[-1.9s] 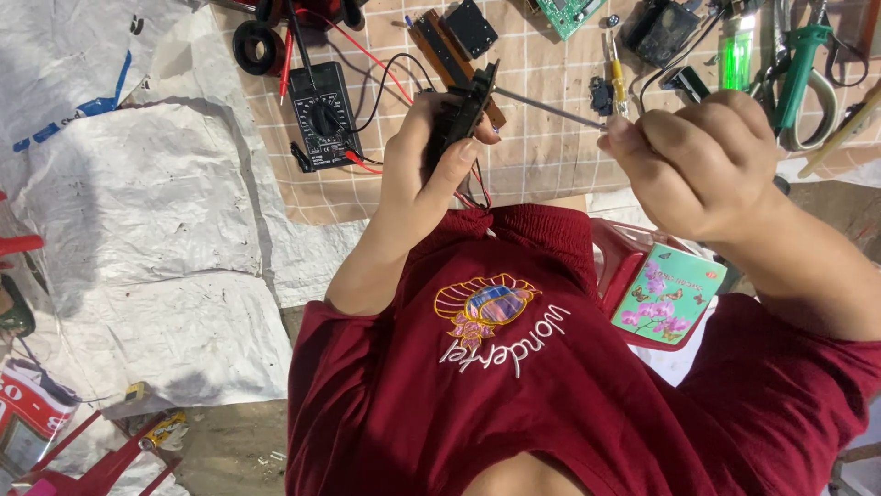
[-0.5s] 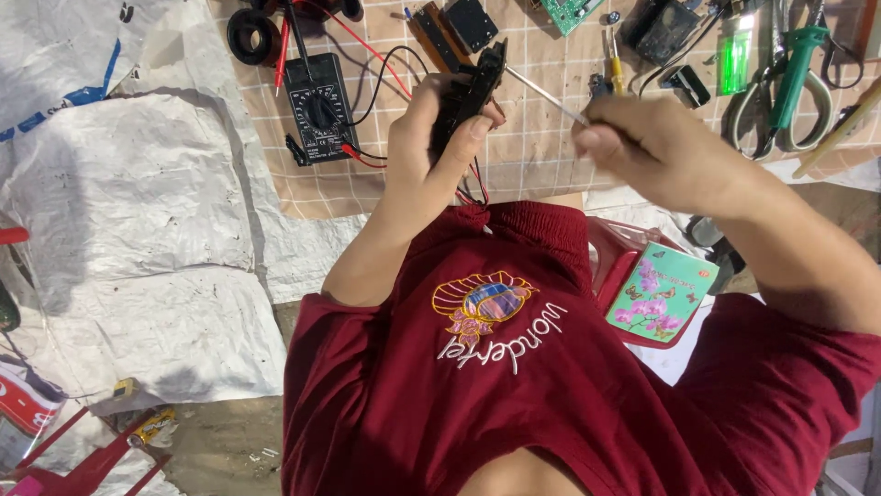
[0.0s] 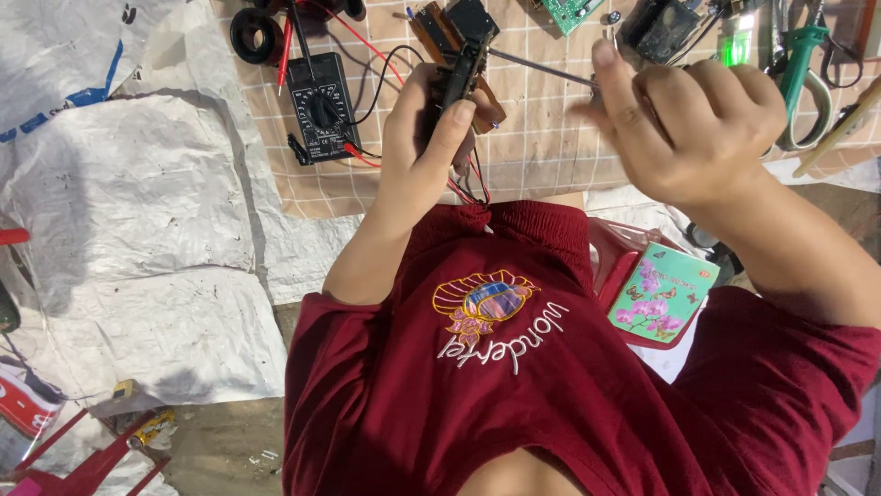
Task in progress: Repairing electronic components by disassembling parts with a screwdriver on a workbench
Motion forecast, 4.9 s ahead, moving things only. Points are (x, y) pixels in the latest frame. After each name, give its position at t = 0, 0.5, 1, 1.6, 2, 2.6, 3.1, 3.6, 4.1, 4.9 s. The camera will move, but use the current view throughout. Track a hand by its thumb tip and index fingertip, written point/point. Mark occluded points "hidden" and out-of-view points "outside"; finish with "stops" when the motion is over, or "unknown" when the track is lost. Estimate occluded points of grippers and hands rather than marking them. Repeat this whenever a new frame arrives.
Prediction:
brown circuit board with black heat sink: (457, 91) (469, 84) (458, 81) (471, 90) (469, 96) (467, 100) (459, 102) (457, 102) (472, 117) (467, 114)
long metal-shaft screwdriver: (586, 83) (605, 71) (582, 101) (608, 86) (605, 97) (600, 97) (596, 96) (592, 103) (596, 124) (581, 107)
left hand: (466, 109)/(472, 87) (480, 106)/(479, 75) (467, 100)/(472, 85) (472, 103)/(489, 78) (480, 115)/(482, 82) (476, 120)/(482, 97) (474, 121)/(470, 100) (472, 121)/(470, 103) (489, 150)/(474, 102) (484, 143)/(479, 98)
right hand: (574, 111)/(597, 54) (622, 69)/(628, 60) (588, 91)/(591, 116) (624, 107)/(637, 29) (619, 106)/(657, 68) (604, 86)/(615, 90) (612, 93)/(613, 47) (607, 82)/(614, 106) (586, 125)/(593, 123) (578, 109)/(578, 90)

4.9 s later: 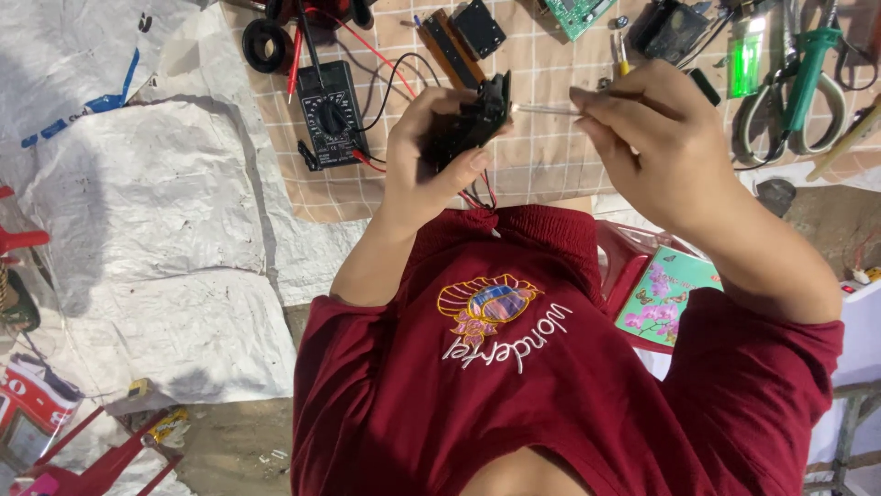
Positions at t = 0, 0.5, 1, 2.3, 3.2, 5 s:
brown circuit board with black heat sink: (469, 123) (465, 114) (469, 115) (498, 133) (512, 142) (427, 122)
long metal-shaft screwdriver: (584, 114) (590, 122) (576, 112) (611, 128) hidden hidden
left hand: (486, 151)/(481, 107) (475, 144)/(469, 116) (471, 138)/(483, 114) (512, 154)/(504, 137) (512, 153)/(519, 149) (413, 101)/(441, 103)
right hand: (581, 116)/(580, 98) (574, 102)/(605, 111) (575, 103)/(580, 95) (547, 120)/(548, 122) (574, 105)/(576, 116) unknown

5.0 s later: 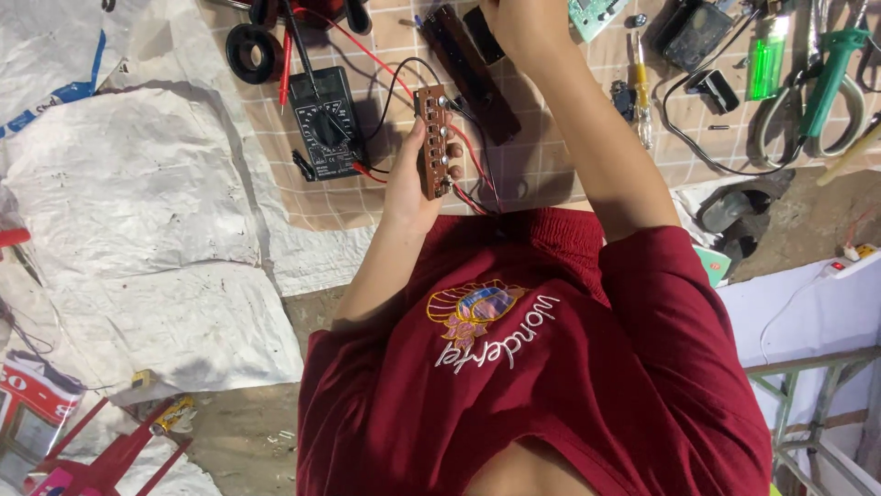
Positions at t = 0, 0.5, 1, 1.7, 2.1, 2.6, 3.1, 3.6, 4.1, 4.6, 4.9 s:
brown circuit board with black heat sink: (434, 141) (427, 134) (462, 158) (458, 151) (460, 149) (460, 146) (459, 125) (456, 105) (463, 117) (479, 166) (472, 160)
long metal-shaft screwdriver: hidden hidden (535, 187) (522, 214) (524, 213) (545, 218) (538, 193) (531, 174) (540, 181) (556, 238) (551, 216)
left hand: (420, 121)/(448, 118) (407, 120)/(448, 105) (430, 150)/(486, 123) (422, 143)/(485, 122) (423, 139)/(483, 116) (431, 148)/(477, 118) (443, 142)/(472, 104) (430, 94)/(472, 81) (441, 121)/(477, 100) (457, 176)/(493, 154) (449, 168)/(482, 144)

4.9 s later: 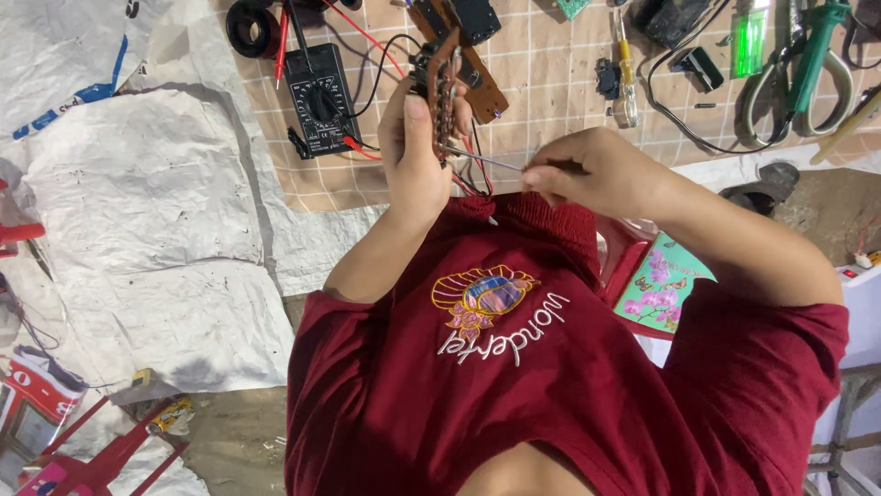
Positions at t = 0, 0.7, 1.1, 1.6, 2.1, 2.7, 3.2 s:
brown circuit board with black heat sink: (440, 96) (408, 76) (414, 78) (421, 88) (403, 84) (430, 76) (418, 72)
long metal-shaft screwdriver: (529, 172) (506, 161) (509, 157) (516, 165) (506, 162) (500, 142) (499, 144)
left hand: (416, 101)/(452, 84) (383, 84)/(420, 57) (386, 79)/(428, 53) (399, 101)/(436, 74) (380, 93)/(418, 78) (400, 67)/(448, 52) (390, 73)/(430, 57)
right hand: (524, 177)/(534, 201) (512, 141)/(545, 177) (515, 132)/(538, 168) (519, 157)/(527, 199) (488, 170)/(540, 169) (532, 138)/(515, 126) (508, 129)/(523, 135)

